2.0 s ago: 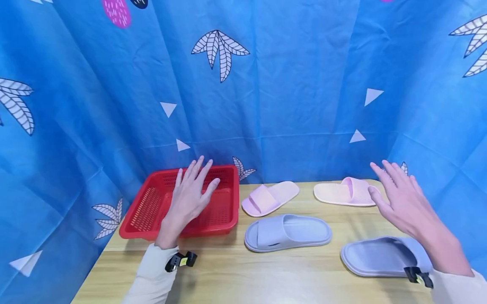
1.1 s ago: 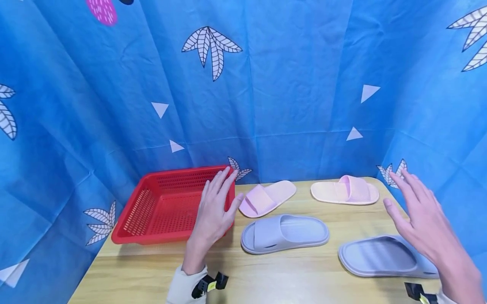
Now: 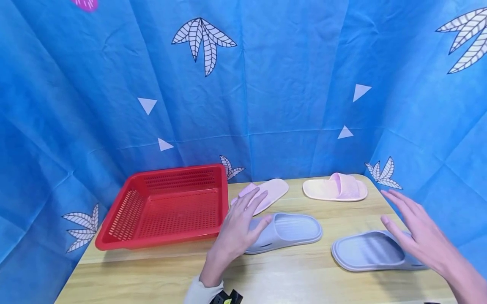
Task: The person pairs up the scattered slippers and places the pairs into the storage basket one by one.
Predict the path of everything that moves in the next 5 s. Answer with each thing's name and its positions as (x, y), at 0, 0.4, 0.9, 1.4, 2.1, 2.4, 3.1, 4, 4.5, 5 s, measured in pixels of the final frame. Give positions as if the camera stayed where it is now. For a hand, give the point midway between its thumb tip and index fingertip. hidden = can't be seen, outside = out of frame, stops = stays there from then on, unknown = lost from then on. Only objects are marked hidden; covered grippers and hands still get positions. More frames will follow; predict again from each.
gray slipper: (283, 231) (283, 231) (283, 231) (283, 231) (279, 230) (280, 230) (281, 230) (284, 231) (289, 223) (276, 210)
gray slipper: (381, 251) (381, 251) (381, 251) (381, 251) (379, 252) (380, 252) (380, 252) (385, 249) (387, 232) (379, 213)
left hand: (267, 205) (271, 211) (274, 217) (275, 223) (275, 229) (274, 231) (276, 231) (278, 230) (279, 224) (267, 213)
right hand: (380, 206) (383, 211) (383, 224) (381, 235) (382, 248) (383, 254) (386, 252) (392, 253) (392, 236) (385, 218)

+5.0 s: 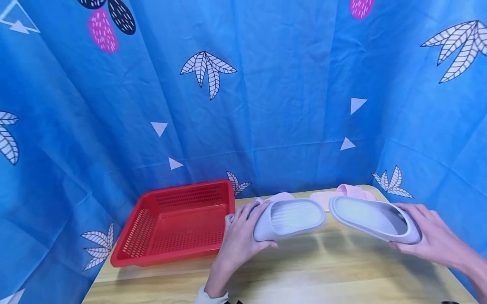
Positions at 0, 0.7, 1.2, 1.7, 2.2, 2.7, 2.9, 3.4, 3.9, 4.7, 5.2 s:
gray slipper: (279, 220) (259, 199) (249, 190) (243, 189) (246, 190) (248, 190) (248, 191) (250, 191) (253, 191) (257, 193) (261, 195)
gray slipper: (383, 220) (378, 200) (378, 190) (378, 187) (376, 185) (368, 186) (365, 186) (353, 189) (345, 190) (334, 193) (330, 196)
left hand: (271, 223) (246, 205) (235, 196) (229, 196) (231, 196) (232, 197) (232, 198) (234, 198) (239, 198) (245, 200) (248, 201)
right hand: (391, 227) (386, 206) (387, 196) (391, 194) (392, 190) (379, 193) (379, 195) (369, 195) (361, 195) (354, 200) (350, 202)

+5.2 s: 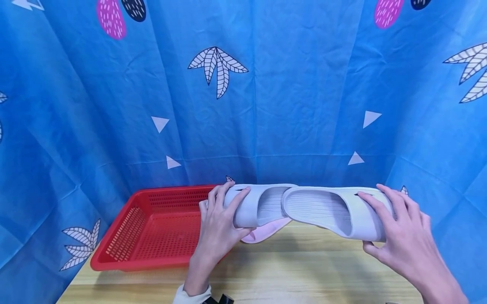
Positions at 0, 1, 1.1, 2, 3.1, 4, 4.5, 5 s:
gray slipper: (264, 204) (262, 207) (262, 207) (264, 210) (267, 216) (268, 217) (273, 221) (274, 222)
gray slipper: (341, 212) (329, 215) (329, 215) (317, 218) (309, 223) (305, 224) (304, 225) (301, 225)
left hand: (249, 210) (254, 212) (255, 212) (260, 215) (267, 219) (270, 221) (276, 224) (277, 224)
right hand: (363, 220) (351, 222) (350, 221) (340, 225) (328, 228) (320, 228) (316, 229) (312, 229)

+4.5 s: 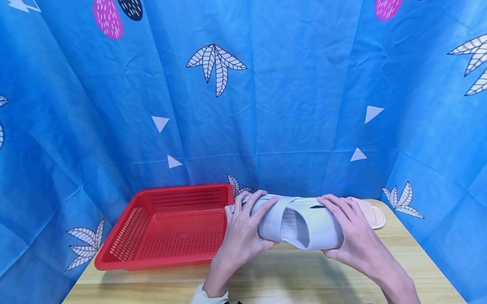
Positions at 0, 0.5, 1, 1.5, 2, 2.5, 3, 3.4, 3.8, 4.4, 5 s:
gray slipper: (305, 223) (303, 223) (303, 223) (304, 223) (311, 219) (312, 218) (313, 218) (313, 218) (314, 218) (312, 219) (309, 221)
left hand: (277, 222) (278, 222) (276, 222) (270, 223) (247, 220) (217, 226) (195, 233) (179, 240) (164, 250) (159, 256) (155, 250)

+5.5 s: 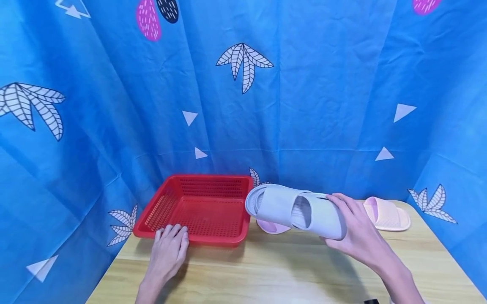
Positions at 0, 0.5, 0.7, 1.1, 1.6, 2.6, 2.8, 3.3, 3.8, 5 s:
gray slipper: (279, 205) (258, 197) (247, 194) (228, 196) (209, 199) (187, 213) (184, 219) (184, 222) (185, 223) (191, 223)
gray slipper: (311, 214) (287, 203) (275, 198) (251, 197) (229, 197) (207, 207) (204, 214) (205, 219) (206, 222) (212, 222)
left hand: (183, 232) (184, 233) (184, 233) (184, 234) (184, 234) (184, 236) (184, 235) (184, 235) (183, 236) (189, 223)
right hand: (323, 219) (299, 207) (285, 203) (262, 199) (239, 197) (211, 206) (208, 211) (210, 221) (211, 225) (230, 214)

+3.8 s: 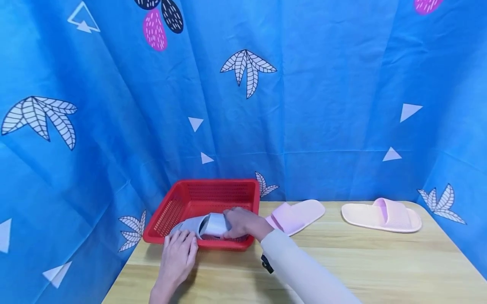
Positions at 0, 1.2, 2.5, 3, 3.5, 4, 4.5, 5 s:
left hand: (192, 240) (197, 226) (259, 197) (274, 190) (287, 193) (293, 198) (292, 205) (293, 215)
right hand: (218, 228) (237, 217) (312, 200) (334, 199) (364, 193) (379, 193) (382, 206) (383, 214)

